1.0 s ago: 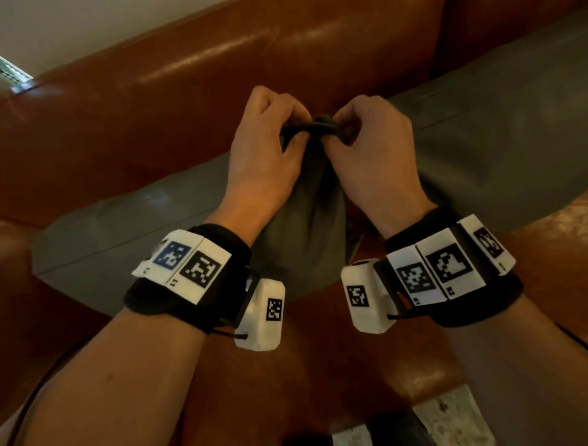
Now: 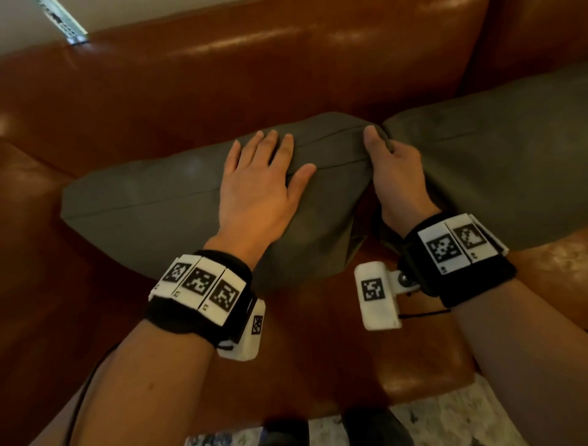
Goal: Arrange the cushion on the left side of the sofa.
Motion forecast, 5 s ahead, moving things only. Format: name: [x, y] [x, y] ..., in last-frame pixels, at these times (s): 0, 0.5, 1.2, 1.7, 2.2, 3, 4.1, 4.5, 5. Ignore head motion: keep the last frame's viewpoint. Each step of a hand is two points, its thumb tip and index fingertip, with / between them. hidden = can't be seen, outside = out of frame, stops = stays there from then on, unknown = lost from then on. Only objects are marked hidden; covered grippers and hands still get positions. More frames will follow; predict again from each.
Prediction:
olive green cushion: [221, 207] [221, 221] [258, 204] [260, 214] [241, 211] [265, 194] [247, 199] [247, 201] [242, 201]
left hand: [307, 163]/[287, 136] [290, 158]/[289, 138] [120, 201]/[100, 170] [227, 224]/[216, 182] [207, 211]/[191, 175] [189, 262]/[194, 258] [271, 175]/[267, 149] [262, 182]/[250, 152] [261, 184]/[250, 154]
right hand: [365, 121]/[346, 153] [332, 138]/[345, 93] [306, 149]/[315, 130] [294, 177]/[305, 146] [208, 189]/[216, 143] [223, 170]/[234, 136] [292, 171]/[304, 139] [367, 240]/[366, 243] [353, 256]/[360, 259]

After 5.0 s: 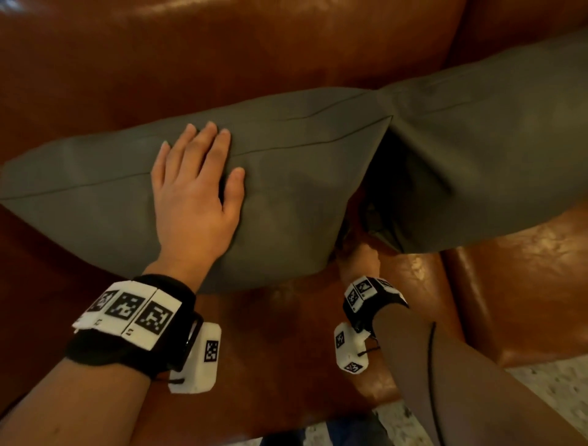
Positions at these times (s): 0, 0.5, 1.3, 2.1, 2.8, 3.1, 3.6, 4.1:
olive green cushion: [216, 191] [217, 189] [193, 208] [221, 201] [178, 213] [204, 195] [206, 205] [222, 200]
left hand: [233, 165]/[218, 131] [232, 165]/[219, 131] [215, 300]/[225, 291] [261, 304]/[265, 304] [192, 305]/[192, 280] [182, 213]/[150, 171] [185, 293]/[175, 252] [232, 292]/[248, 288]
right hand: [341, 248]/[349, 251] [340, 216]/[337, 216] [322, 189]/[327, 191] [264, 297]/[279, 312] [240, 277]/[230, 256] [247, 193]/[253, 148] [281, 292]/[257, 256] [243, 277]/[237, 286]

